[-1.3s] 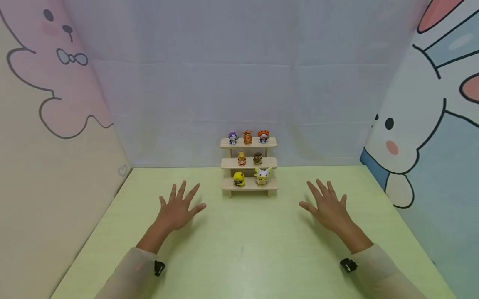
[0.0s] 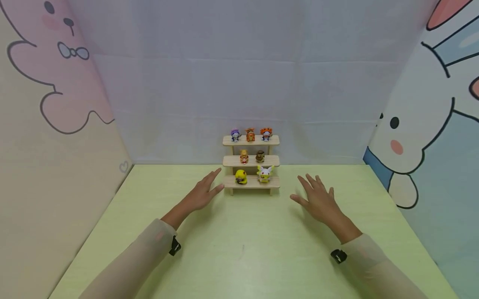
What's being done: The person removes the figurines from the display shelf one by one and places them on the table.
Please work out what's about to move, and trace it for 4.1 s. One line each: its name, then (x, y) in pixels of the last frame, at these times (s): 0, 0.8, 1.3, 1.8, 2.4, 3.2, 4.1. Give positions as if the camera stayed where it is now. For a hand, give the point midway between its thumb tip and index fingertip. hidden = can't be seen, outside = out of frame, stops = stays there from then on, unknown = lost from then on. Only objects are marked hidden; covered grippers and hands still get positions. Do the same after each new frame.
left hand: (220, 176) (226, 162) stops

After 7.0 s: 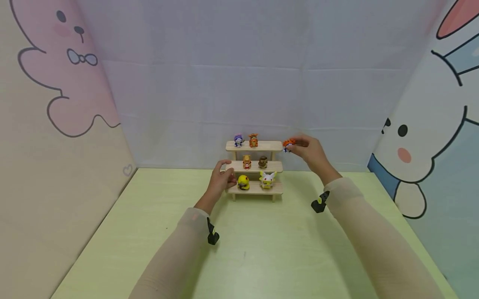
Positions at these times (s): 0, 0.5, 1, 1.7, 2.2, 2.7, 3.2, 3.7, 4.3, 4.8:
red-haired figurine: (288, 145) (297, 153) (300, 162) (301, 171) (301, 178) stops
right hand: (287, 143) (295, 151) (300, 160) (299, 169) (300, 174) (300, 176) (300, 176) (302, 172) (300, 162) (294, 152)

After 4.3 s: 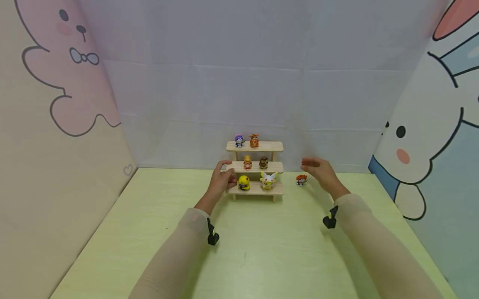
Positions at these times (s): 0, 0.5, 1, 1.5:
right hand: (300, 163) (294, 152) (285, 142) unknown

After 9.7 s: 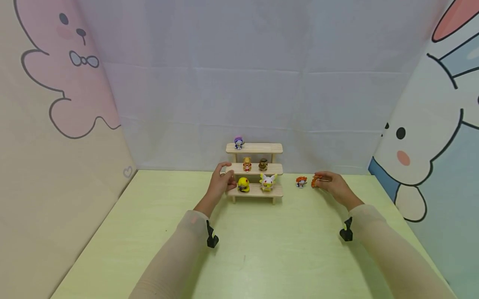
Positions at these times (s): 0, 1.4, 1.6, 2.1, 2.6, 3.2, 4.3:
right hand: (314, 178) (314, 175) (315, 173) (311, 166) (303, 157) (290, 148) (266, 140)

